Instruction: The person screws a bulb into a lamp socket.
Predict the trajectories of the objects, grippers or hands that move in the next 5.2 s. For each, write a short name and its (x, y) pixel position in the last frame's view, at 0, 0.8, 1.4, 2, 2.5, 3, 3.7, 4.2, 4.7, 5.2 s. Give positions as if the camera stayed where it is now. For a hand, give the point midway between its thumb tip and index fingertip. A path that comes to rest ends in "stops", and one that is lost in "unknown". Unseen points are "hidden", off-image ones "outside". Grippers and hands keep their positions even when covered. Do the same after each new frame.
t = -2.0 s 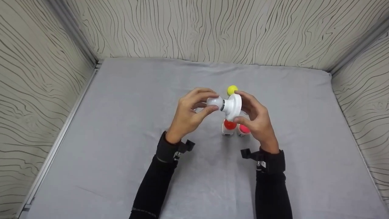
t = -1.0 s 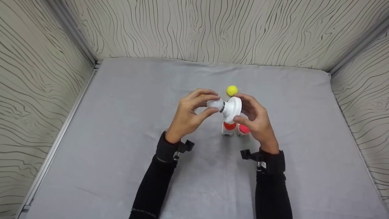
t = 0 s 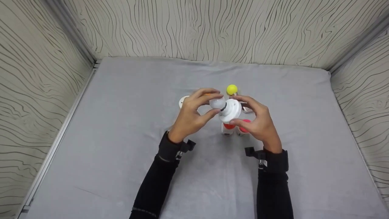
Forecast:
white light bulb: (218, 103) (240, 104) (274, 119) (265, 125) (264, 129) stops
round white lamp socket: (230, 111) (241, 115) (271, 128) (262, 135) (261, 138) (261, 138) (257, 135) stops
left hand: (227, 108) (242, 110) (271, 131) (264, 135) (262, 136) (262, 137) (226, 106) (193, 105) (191, 111) (192, 112)
right hand: (236, 115) (248, 119) (276, 131) (263, 136) (262, 139) (262, 139) (274, 123) (265, 112) (255, 110) (258, 113)

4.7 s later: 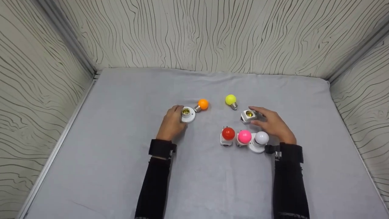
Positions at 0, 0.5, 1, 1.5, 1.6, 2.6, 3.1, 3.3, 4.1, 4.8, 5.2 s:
round white lamp socket: (187, 114) (188, 115) (185, 110) (183, 101) (183, 101) (188, 118) stops
square white plug-in socket: (249, 116) (252, 118) (264, 114) (266, 108) (264, 107) (259, 116) (261, 118) (261, 118) (260, 108) (245, 111) (232, 115)
left hand: (189, 121) (190, 122) (189, 117) (191, 108) (192, 108) (190, 122) (212, 113) (212, 114) (204, 107) (209, 111) (215, 114)
right hand: (254, 120) (258, 123) (269, 119) (274, 112) (273, 112) (263, 121) (263, 123) (262, 124) (263, 112) (252, 116) (237, 121)

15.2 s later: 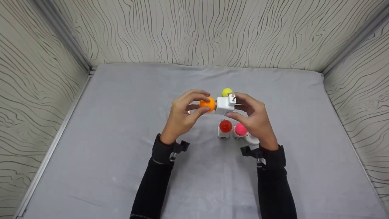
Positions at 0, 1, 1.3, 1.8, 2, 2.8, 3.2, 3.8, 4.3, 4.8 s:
square white plug-in socket: (226, 105) (225, 105) (225, 105) (225, 104) (225, 104) (226, 105) (225, 105) (225, 104) (221, 105) (214, 117)
right hand: (233, 111) (232, 110) (233, 110) (233, 111) (232, 111) (234, 110) (233, 110) (232, 106) (229, 106) (220, 119)

